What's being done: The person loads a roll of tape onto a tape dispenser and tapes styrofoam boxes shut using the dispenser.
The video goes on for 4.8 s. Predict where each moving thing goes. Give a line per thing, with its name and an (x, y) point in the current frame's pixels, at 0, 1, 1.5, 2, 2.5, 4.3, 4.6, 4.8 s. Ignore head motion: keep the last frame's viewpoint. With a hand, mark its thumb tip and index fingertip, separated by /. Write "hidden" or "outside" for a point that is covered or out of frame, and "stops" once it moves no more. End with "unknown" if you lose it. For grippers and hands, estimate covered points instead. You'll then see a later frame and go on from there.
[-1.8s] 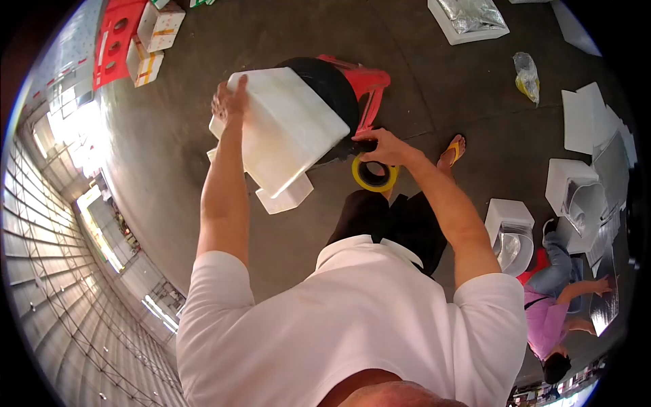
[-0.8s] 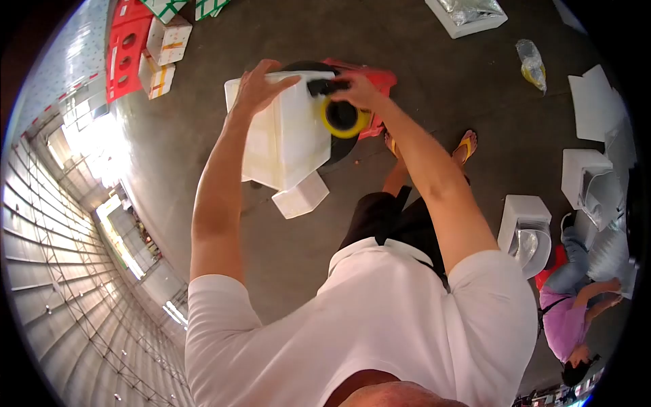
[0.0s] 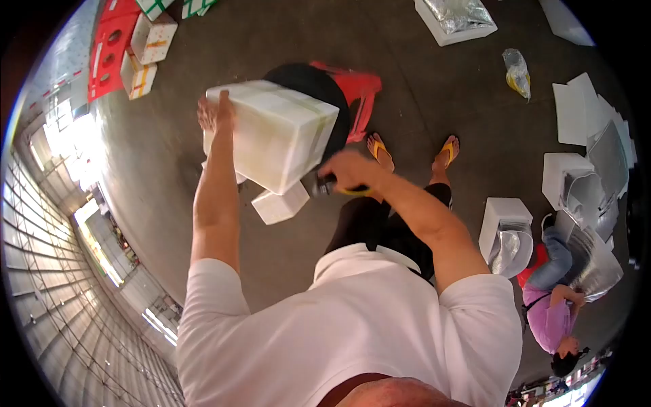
tape dispenser with yellow tape roll: (344, 184) (328, 129) (228, 166) (216, 233) (230, 234) (434, 301) (489, 275) (524, 248)
taped white styrofoam box: (271, 134) (270, 130) (274, 147) (260, 217) (258, 213) hidden hidden hidden
round black turntable: (315, 97) (307, 120) stops
left hand: (230, 89)/(205, 92) (199, 146)/(196, 156) (220, 204)/(237, 197) (267, 255)/(271, 248) (269, 243)/(273, 235) (323, 220)/(323, 221) (371, 135)/(368, 141) (420, 38)/(420, 39)
right hand: (336, 188)/(323, 173) (340, 119)/(329, 114) (212, 164)/(224, 149) (207, 234)/(212, 228) (225, 237)/(228, 233) (442, 307)/(439, 300) (499, 281)/(497, 270) (534, 256)/(531, 244)

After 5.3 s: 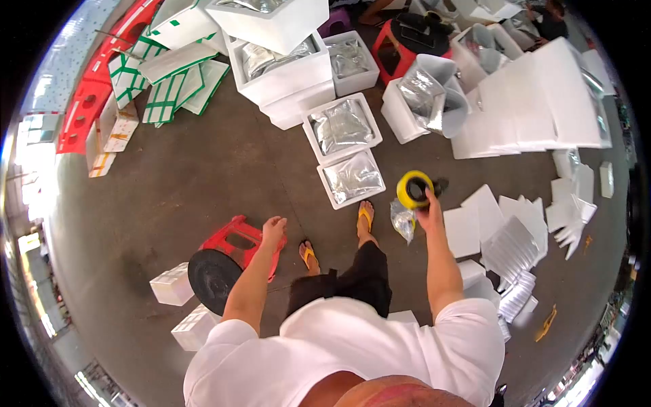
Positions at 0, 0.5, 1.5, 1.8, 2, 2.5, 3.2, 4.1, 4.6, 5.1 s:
tape dispenser with yellow tape roll: (417, 189) (364, 129) (233, 289) (236, 296) (298, 295) (334, 381) (357, 378) (378, 365) (386, 354) (395, 344)
foil-lined styrofoam box: (341, 127) (339, 131) (221, 278) (224, 277) (225, 271) (225, 280) (225, 272) stops
left hand: (284, 217)/(283, 217) (315, 141)/(311, 146) (210, 303)/(214, 304) (211, 300)/(211, 301) (209, 298)/(208, 298) (207, 309)/(198, 305) (271, 325)/(270, 327) (284, 284)/(285, 284) (283, 308)/(283, 308) (283, 336)/(282, 335)
right hand: (426, 192)/(421, 189) (370, 121)/(367, 124) (229, 283)/(229, 276) (241, 295)/(247, 286) (296, 296)/(306, 290) (339, 383)/(338, 380) (360, 382)/(360, 379) (385, 368)/(385, 363) (394, 359)/(395, 355) (399, 339)/(400, 335)

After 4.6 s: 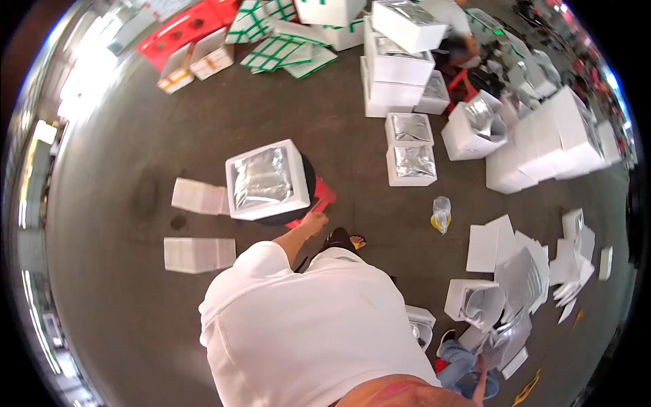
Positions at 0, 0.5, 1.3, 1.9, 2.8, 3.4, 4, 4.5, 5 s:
tape dispenser with yellow tape roll: (416, 328) (425, 320) (361, 357) (305, 360) outside outside (513, 406) (529, 367) (518, 353)
left hand: (326, 221)/(326, 222) (299, 273)/(297, 273) (420, 168)/(418, 171) (424, 322)/(424, 320) (477, 356)/(475, 356) (505, 347)/(503, 348) (535, 336)/(533, 335) (543, 323)/(544, 314) (533, 308)/(539, 300)
right hand: (428, 330)/(425, 332) (433, 311)/(432, 310) (367, 360)/(358, 364) (310, 366)/(305, 363) outside outside outside (531, 370)/(528, 369) (519, 355)/(517, 355)

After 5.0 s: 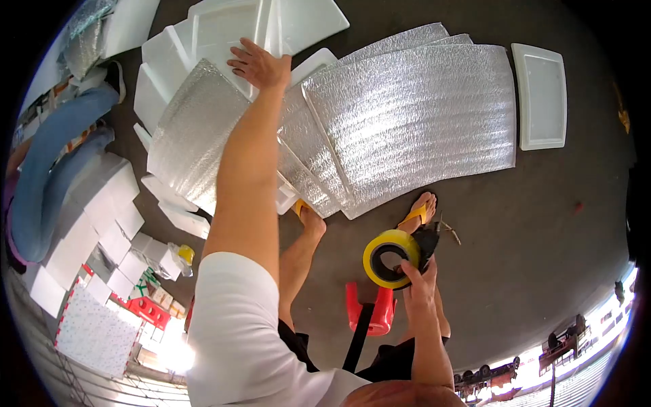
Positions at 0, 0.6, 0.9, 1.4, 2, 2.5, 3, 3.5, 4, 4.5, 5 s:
tape dispenser with yellow tape roll: (396, 256) (435, 251) (397, 258) (433, 243) (447, 349) outside outside (178, 385) (162, 351) (148, 335) (146, 326)
pair of white styrofoam lids: (236, 41) (320, 162) (363, 200) (399, 182) (426, 257) (232, 340) (147, 348) (174, 338) (164, 315) (146, 299) (137, 288)
white styrofoam lid: (313, 64) (313, 64) (313, 64) (313, 64) (282, 161) (155, 369) outside (233, 396) (219, 386) (202, 384) (194, 390)
left hand: (283, 55)/(238, 41) (243, 201)/(242, 156) (296, 234)/(324, 202) (251, 71)/(248, 80) (249, 224)/(238, 199) (186, 380)/(175, 371) outside (243, 401)/(246, 400) (224, 392)/(229, 391) (207, 387)/(211, 386) (198, 391)/(200, 392)
right hand: (404, 262)/(411, 247) (452, 261)/(432, 231) (409, 270)/(410, 238) (448, 260)/(434, 233) (458, 373)/(450, 333) outside outside (173, 389)/(173, 381) (158, 354)/(162, 348) (146, 338)/(147, 331) (143, 329)/(144, 323)

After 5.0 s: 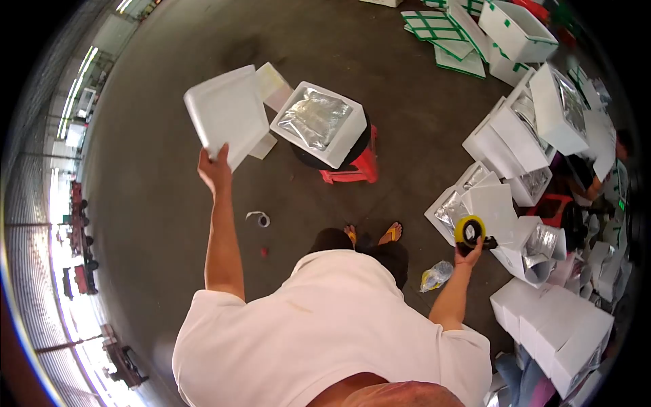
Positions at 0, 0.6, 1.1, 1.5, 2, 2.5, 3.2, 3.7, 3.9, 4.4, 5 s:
tape dispenser with yellow tape roll: (472, 232) (335, 125) (364, 172) (352, 265) (356, 266) (357, 256) (321, 117) (318, 123) (330, 136) (315, 216) (325, 139)
white styrofoam lid: (228, 115) (311, 103) (364, 139) (397, 230) (394, 229) (383, 215) (309, 107) (313, 111) (314, 108) (317, 118) (318, 112)
round black turntable: (348, 151) (348, 151) (348, 151) (348, 151) (348, 151) (348, 151) (348, 151) (348, 151) (348, 151) (333, 147) (312, 156)
left hand: (227, 145)/(217, 142) (312, 130)/(317, 114) (305, 93)/(311, 88) (330, 106)/(334, 103) (313, 136)/(322, 133) (309, 126)/(320, 119) (283, 96)/(287, 96) (288, 107)/(290, 101) (289, 109)/(286, 91) (313, 149)/(334, 132) (292, 106)/(294, 104)
right hand: (480, 236)/(475, 231) (346, 125)/(340, 121) (368, 177)/(374, 170) (345, 274)/(366, 270) (353, 276)/(369, 272) (358, 266)/(371, 259) (327, 111)/(332, 112) (323, 118)/(331, 120) (336, 139)/(340, 138) (324, 223)/(324, 220) (333, 138)/(335, 135)

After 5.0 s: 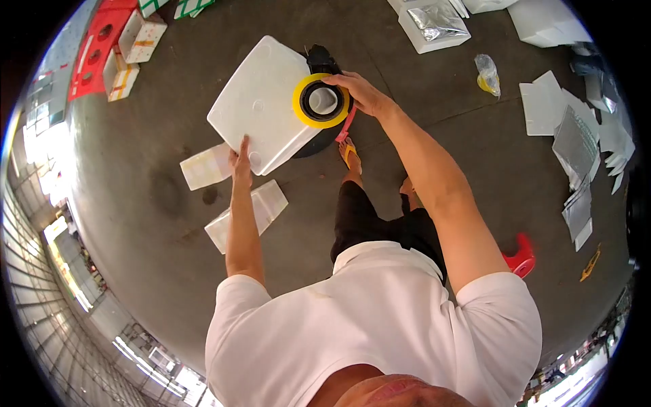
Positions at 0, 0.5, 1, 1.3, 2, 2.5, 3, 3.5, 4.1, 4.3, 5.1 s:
tape dispenser with yellow tape roll: (321, 98) (315, 111) (318, 113) (391, 116) (377, 113) (366, 102) (331, 65) (361, 124) (358, 139) (336, 97) (349, 135)
foil-lined styrofoam box: (273, 108) (266, 112) (266, 105) (281, 104) (283, 102) (281, 101) (280, 99) (286, 98) (276, 97) (273, 107) (273, 102)
white styrofoam lid: (267, 104) (257, 110) (258, 102) (276, 102) (278, 98) (278, 96) (278, 92) (277, 92) (269, 92) (260, 100) (264, 99)
round black turntable: (317, 140) (317, 136) (322, 80) (326, 96) (324, 93) (316, 89) (335, 112) (318, 86) (323, 99) (310, 85) (311, 88)
left hand: (243, 138)/(241, 137) (247, 139)/(239, 141) (303, 134)/(296, 104) (315, 132)/(315, 105) (324, 116)/(325, 90) (325, 92)/(317, 65) (314, 99)/(302, 76) (293, 56)/(268, 56) (293, 64)/(269, 58) (282, 77)/(260, 68) (276, 66)/(252, 67)
right hand: (327, 82)/(320, 82) (315, 99)/(316, 94) (322, 99)/(323, 96) (403, 108)/(394, 105) (377, 94)/(373, 83) (356, 86)/(349, 73) (323, 56)/(318, 49) (349, 91)/(347, 75) (350, 117)/(345, 100) (330, 78)/(328, 66) (345, 121)/(341, 104)

